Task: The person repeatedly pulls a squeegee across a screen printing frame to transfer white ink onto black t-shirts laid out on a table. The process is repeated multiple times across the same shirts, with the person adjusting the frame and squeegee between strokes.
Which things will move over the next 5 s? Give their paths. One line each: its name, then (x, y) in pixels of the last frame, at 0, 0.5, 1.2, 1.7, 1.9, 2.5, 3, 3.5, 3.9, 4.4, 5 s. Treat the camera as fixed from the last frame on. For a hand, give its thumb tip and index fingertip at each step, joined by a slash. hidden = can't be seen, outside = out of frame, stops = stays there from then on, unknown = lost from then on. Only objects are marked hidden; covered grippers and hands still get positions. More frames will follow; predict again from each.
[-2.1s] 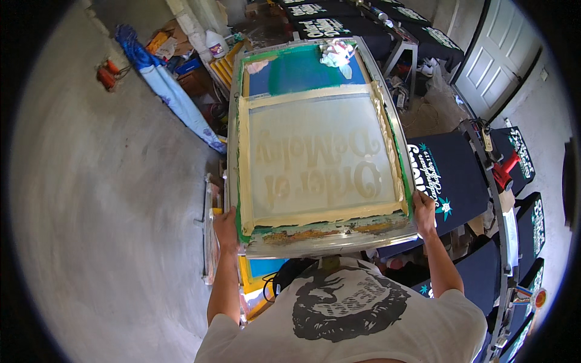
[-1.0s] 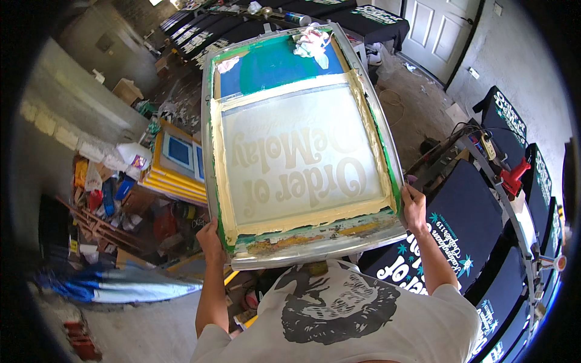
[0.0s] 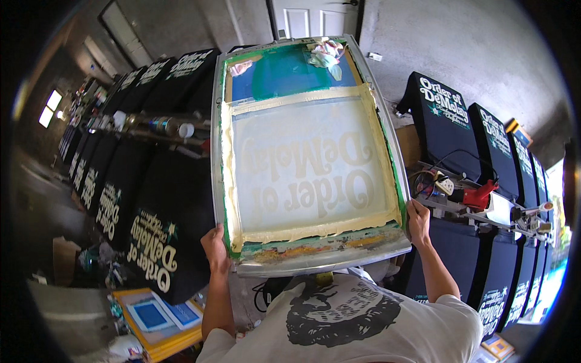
screen printing frame: (304, 152) (310, 102) (319, 55) (311, 42) (308, 43) (300, 46) stops
long metal-handled squeegee: (321, 253) (318, 184) (324, 109) (312, 81) (307, 81) (298, 82) (297, 84) (299, 80) stops
left hand: (219, 224)/(226, 230) (229, 155)/(234, 159) (252, 88)/(256, 93) (256, 65)/(257, 70) (252, 67)/(251, 72) (247, 67)/(243, 72) (246, 71)/(243, 75) (245, 69)/(244, 72) stops
right hand: (408, 203)/(403, 201) (399, 155)/(393, 155) (387, 96)/(384, 97) (370, 72)/(367, 72) (364, 75)/(361, 76) (356, 77)/(353, 81) (357, 76)/(355, 79) stops

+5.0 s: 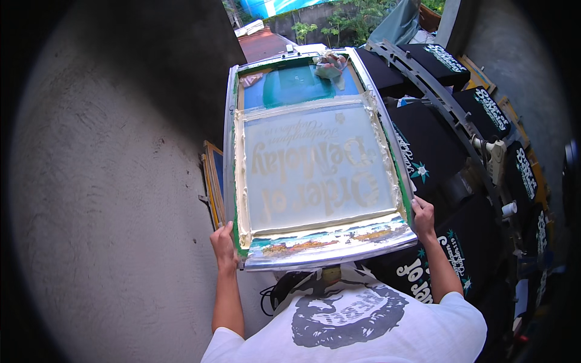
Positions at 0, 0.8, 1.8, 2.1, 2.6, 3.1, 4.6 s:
screen printing frame: (315, 156) (313, 158) (320, 161) (328, 167) (329, 167) (325, 165) (325, 163)
long metal-handled squeegee: (329, 248) (328, 250) (311, 256) (309, 255) (309, 251) (304, 248) (298, 258)
left hand: (229, 222)/(233, 231) (229, 225)/(234, 233) (230, 219)/(234, 227) (235, 212)/(239, 220) (235, 206)/(238, 214) (234, 204)/(239, 211) (249, 243)/(252, 229)
right hand: (413, 199)/(408, 196) (414, 204)/(408, 198) (397, 237)/(395, 228) (391, 249)/(393, 242) (387, 245)/(387, 239) (382, 243)/(383, 238) (348, 269)/(352, 259)

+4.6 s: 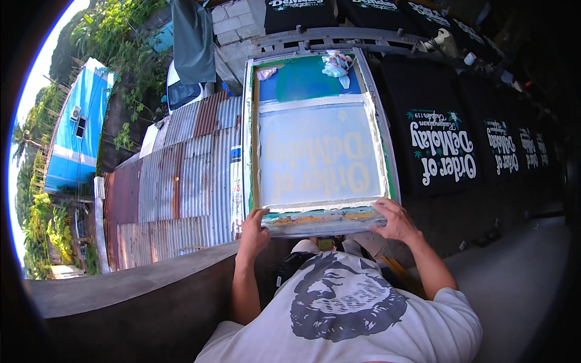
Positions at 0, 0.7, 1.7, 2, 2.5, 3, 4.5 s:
long metal-handled squeegee: (323, 223) (323, 217) (308, 97) (312, 111) (319, 198) (320, 212) (313, 116)
left hand: (263, 228)/(264, 210) (270, 227)/(272, 213) (259, 107)/(260, 104) (261, 120)/(262, 117) (267, 206)/(266, 201) (266, 221)/(267, 213) (261, 125)/(262, 122)
right hand: (379, 214)/(379, 201) (378, 213)/(373, 204) (361, 96)/(358, 94) (364, 109)/(360, 108) (376, 193)/(370, 186) (378, 206)/(373, 201) (365, 116)/(362, 115)

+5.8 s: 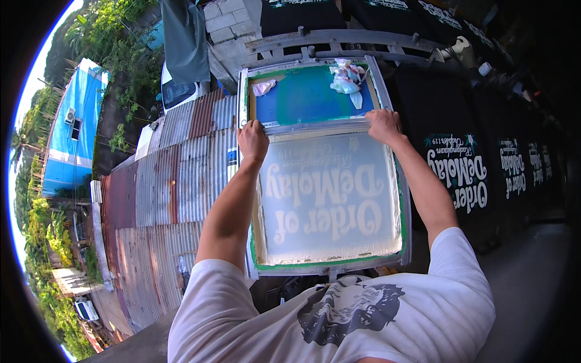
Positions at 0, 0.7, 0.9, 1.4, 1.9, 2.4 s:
long metal-handled squeegee: (318, 128) (328, 246) (328, 259) (328, 259) (321, 171) (318, 124)
left hand: (259, 132)/(260, 131) (269, 252)/(270, 248) (272, 267)/(272, 262) (271, 266)/(270, 262) (262, 182)/(263, 179) (257, 130)/(258, 126)
right hand: (374, 123)/(370, 121) (386, 235)/(382, 230) (385, 247)/(383, 242) (389, 249)/(385, 244) (379, 166)/(373, 160) (377, 121)/(372, 119)

